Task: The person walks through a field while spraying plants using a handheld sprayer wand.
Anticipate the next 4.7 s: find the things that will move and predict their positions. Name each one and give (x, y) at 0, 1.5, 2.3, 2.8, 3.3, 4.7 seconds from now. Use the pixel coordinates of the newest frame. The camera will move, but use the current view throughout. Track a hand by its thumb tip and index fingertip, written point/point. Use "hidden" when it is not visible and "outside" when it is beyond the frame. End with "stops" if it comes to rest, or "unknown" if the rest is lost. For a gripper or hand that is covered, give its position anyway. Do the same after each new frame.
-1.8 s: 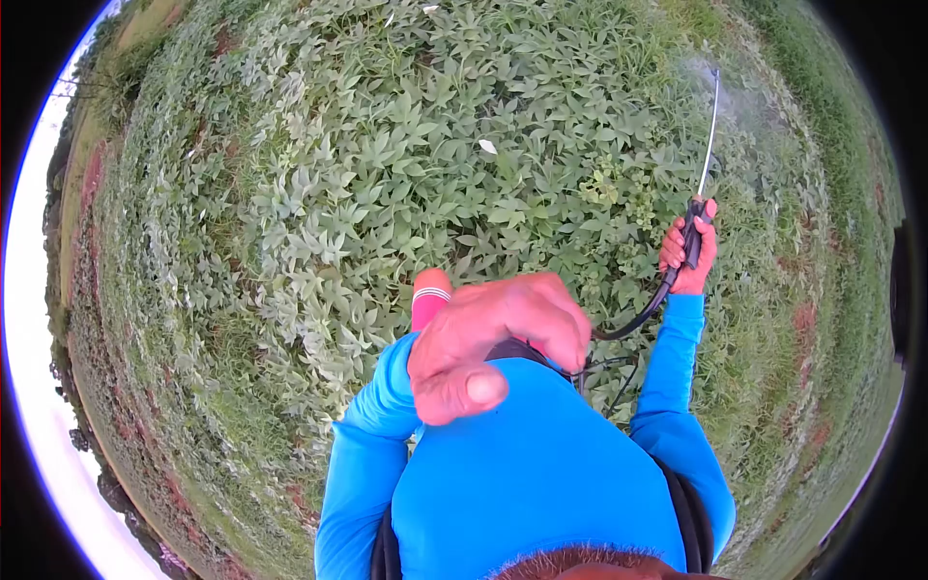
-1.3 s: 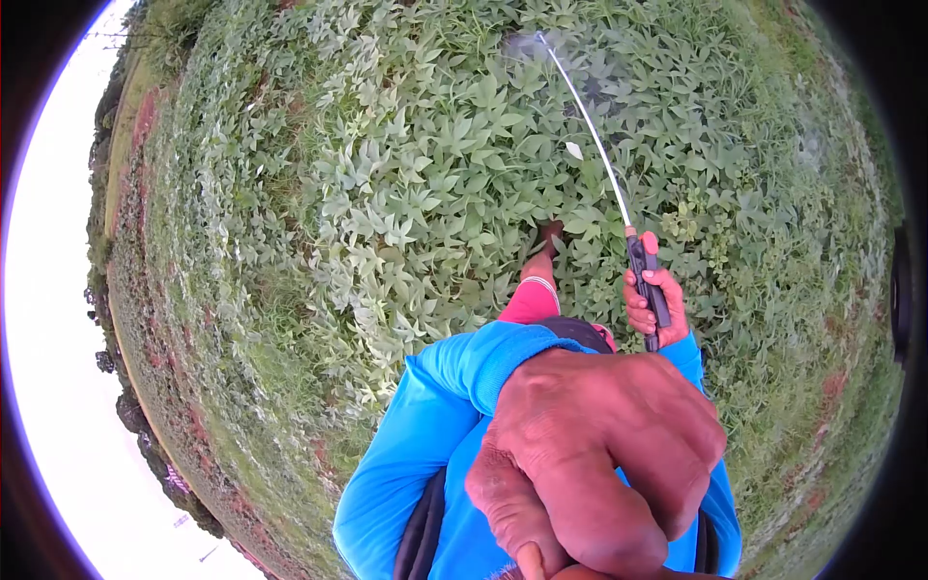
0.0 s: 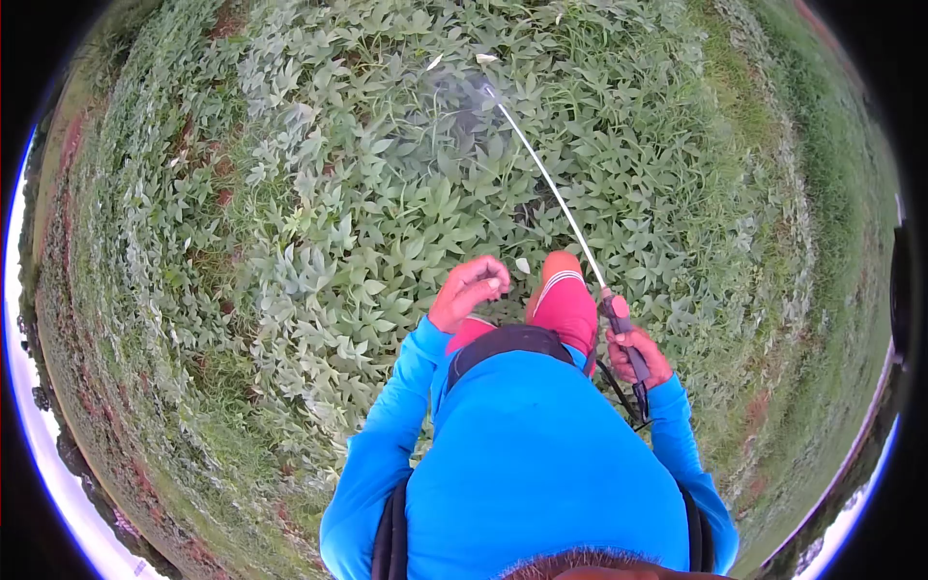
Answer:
metal sprayer wand with black handle: (576, 229) (679, 46) outside outside outside outside
left hand: (496, 283)/(503, 284) (399, 161)/(402, 168) (422, 110)/(425, 119) (400, 101)/(404, 112) (443, 111)/(444, 120) (408, 43)/(412, 47)
right hand: (623, 335)/(616, 339) (694, 97)/(683, 100) (458, 3)/(460, 16) outside/(423, 4) (546, 19)/(546, 28) outside

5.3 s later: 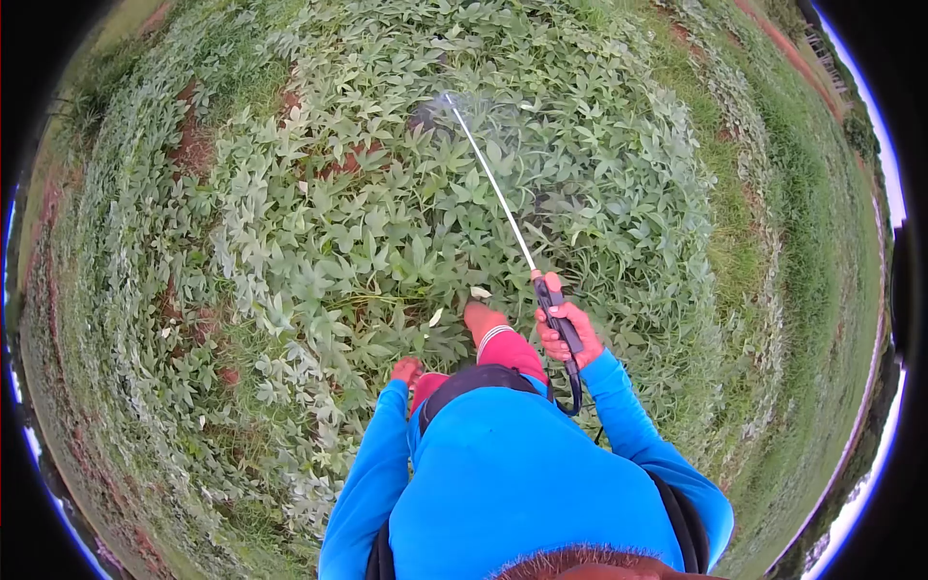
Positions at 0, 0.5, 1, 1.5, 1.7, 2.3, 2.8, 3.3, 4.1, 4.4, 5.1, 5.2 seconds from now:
metal sprayer wand with black handle: (513, 226) (318, 157) (377, 84) (553, 92) (605, 87) (706, 53) (652, 12) (560, 11) outside outside outside outside
left hand: (417, 363)/(419, 364) (387, 266)/(388, 271) (359, 229)/(365, 238) (372, 207)/(373, 220) (396, 170)/(397, 182) (395, 130)/(397, 138) (394, 123)/(396, 129) (418, 124)/(419, 133) (376, 116)/(379, 124) (368, 105)/(373, 113) (392, 76)/(395, 84) (392, 76)/(394, 84)
right hand: (555, 309)/(547, 319) (386, 189)/(389, 205) (439, 122)/(438, 144) (615, 159)/(608, 166) (651, 150)/(640, 159) (712, 70)/(700, 71) (668, 36)/(654, 36) (589, 44)/(579, 50) (360, 3)/(365, 17) outside outside outside

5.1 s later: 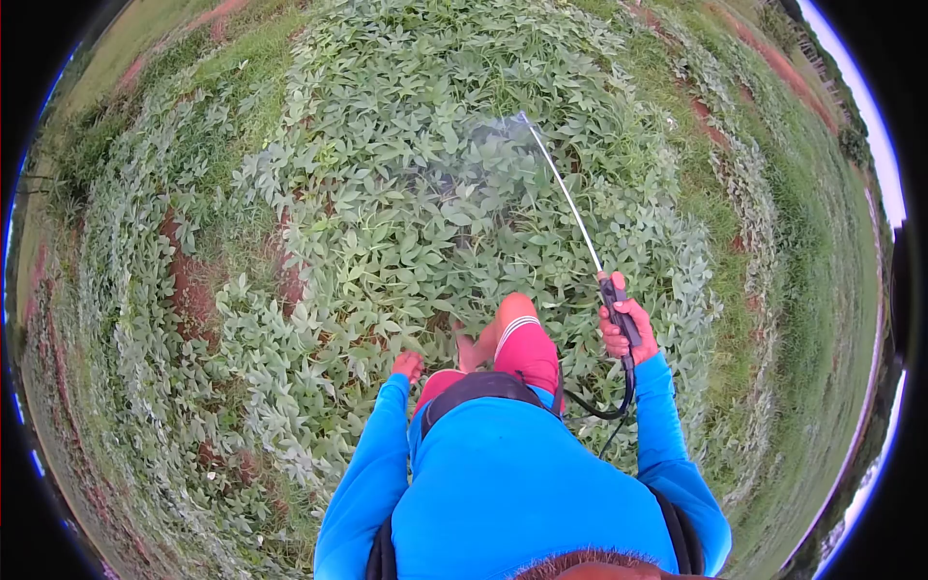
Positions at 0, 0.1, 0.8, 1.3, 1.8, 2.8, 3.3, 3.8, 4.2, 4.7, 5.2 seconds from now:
metal sprayer wand with black handle: (586, 236) (613, 211) (666, 114) (553, 82) (393, 66) outside outside outside outside outside outside
left hand: (418, 352)/(422, 358) (416, 348)/(420, 354) (350, 229)/(354, 236) (346, 222)/(351, 229) (372, 180)/(376, 188) (357, 111)/(361, 114) (371, 98)/(374, 105) (428, 35)/(428, 41) (424, 5)/(426, 11) (423, 16)/(426, 23) outside
right hand: (620, 304)/(609, 314) (640, 281)/(628, 290) (664, 138)/(651, 139) (576, 133)/(567, 141) (450, 82)/(451, 93) outside outside outside outside outside outside

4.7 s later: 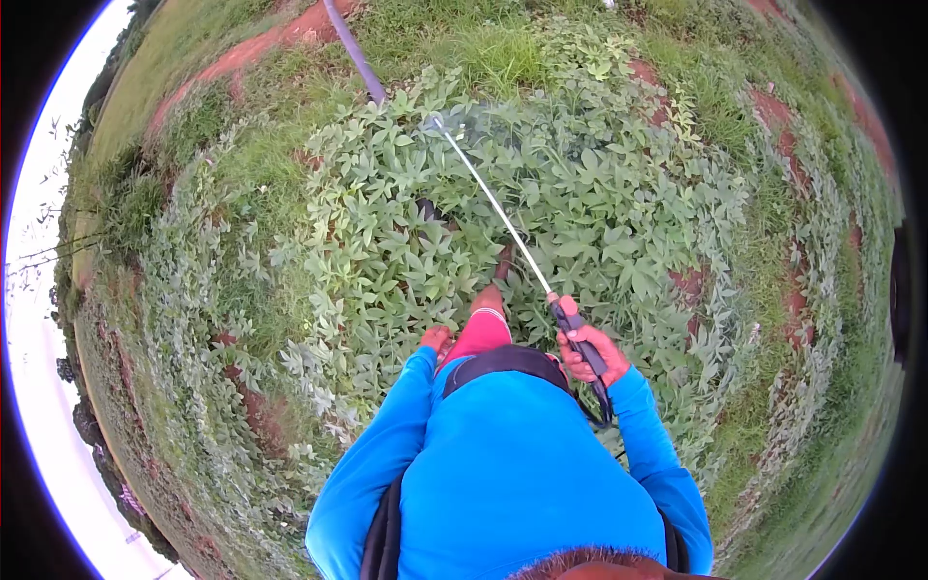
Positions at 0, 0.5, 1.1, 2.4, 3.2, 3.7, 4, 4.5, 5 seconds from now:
metal sprayer wand with black handle: (525, 251) (396, 118) (657, 79) (815, 196) (824, 63) (863, 163) (868, 151) hidden hidden
left hand: (447, 327)/(452, 335) (436, 215)/(439, 223) (474, 194)/(475, 199) (592, 74)/(589, 74) (675, 17)/(672, 22) (712, 52)/(711, 56) (779, 58)/(777, 61) (798, 82)/(796, 83) (830, 80)/(830, 83)
right hand: (574, 333)/(568, 344) (452, 152)/(456, 171) (664, 128)/(652, 135) (800, 199)/(792, 190) (824, 71)/(818, 71) (857, 157)/(852, 153) (863, 148)/(860, 145) unknown

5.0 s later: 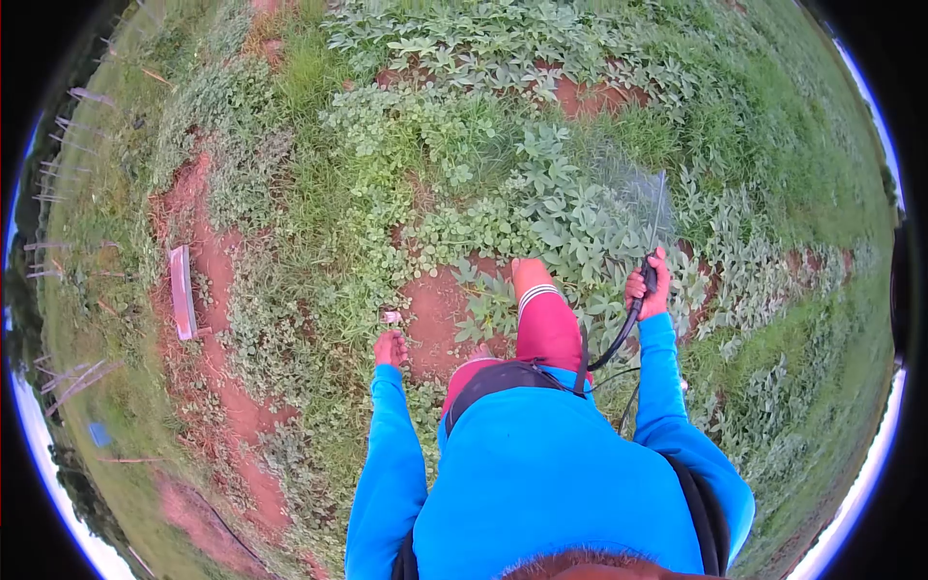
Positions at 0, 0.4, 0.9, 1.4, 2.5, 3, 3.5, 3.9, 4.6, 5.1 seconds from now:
metal sprayer wand with black handle: (654, 233) (534, 74) outside outside outside (573, 33) (607, 123) (635, 223) (684, 240) (664, 94)
left hand: (389, 331)/(397, 332) (415, 269)/(420, 273) (422, 110)/(426, 118) (426, 83)/(429, 88) (445, 44)/(446, 48) (501, 51)/(499, 55) (516, 66)/(511, 70) (542, 73)/(535, 77) (534, 71)/(530, 74) (536, 52)/(531, 55)
right hand: (654, 257)/(643, 269) (548, 111)/(546, 120) (500, 1)/(501, 10) outside outside (589, 52)/(584, 58) (585, 143)/(578, 148) (592, 223)/(579, 221) (662, 235)/(653, 224) (640, 102)/(633, 101)

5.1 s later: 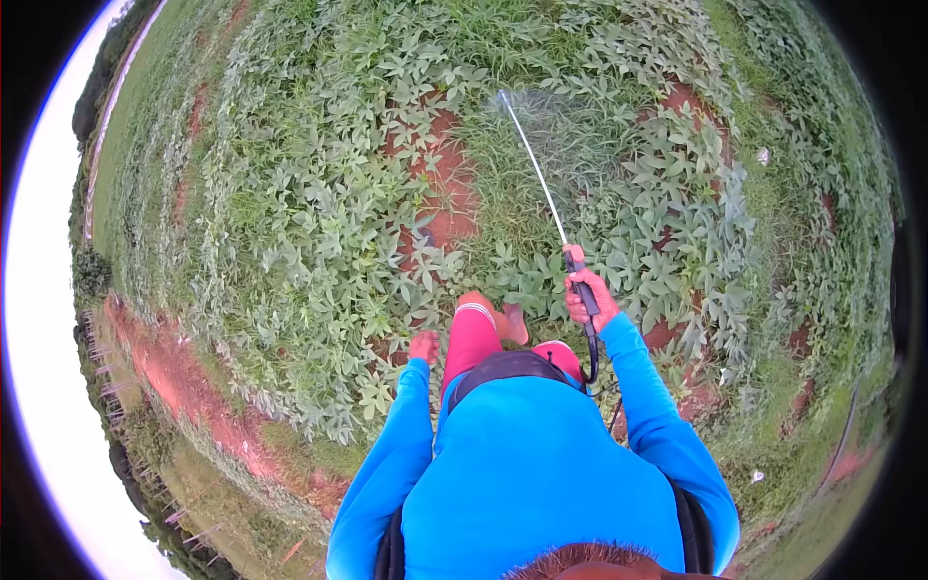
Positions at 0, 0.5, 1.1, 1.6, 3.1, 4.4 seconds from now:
metal sprayer wand with black handle: (551, 204) (350, 217) (373, 86) (593, 64) outside outside
left hand: (432, 333)/(435, 336) (430, 292)/(436, 297) (419, 246)/(424, 251) (439, 209)/(443, 216) (482, 93)/(485, 100) (478, 25)/(480, 28)
right hand: (576, 275)/(572, 285) (405, 248)/(413, 256) (407, 117)/(416, 129) (627, 116)/(615, 124) outside/(576, 7) outside

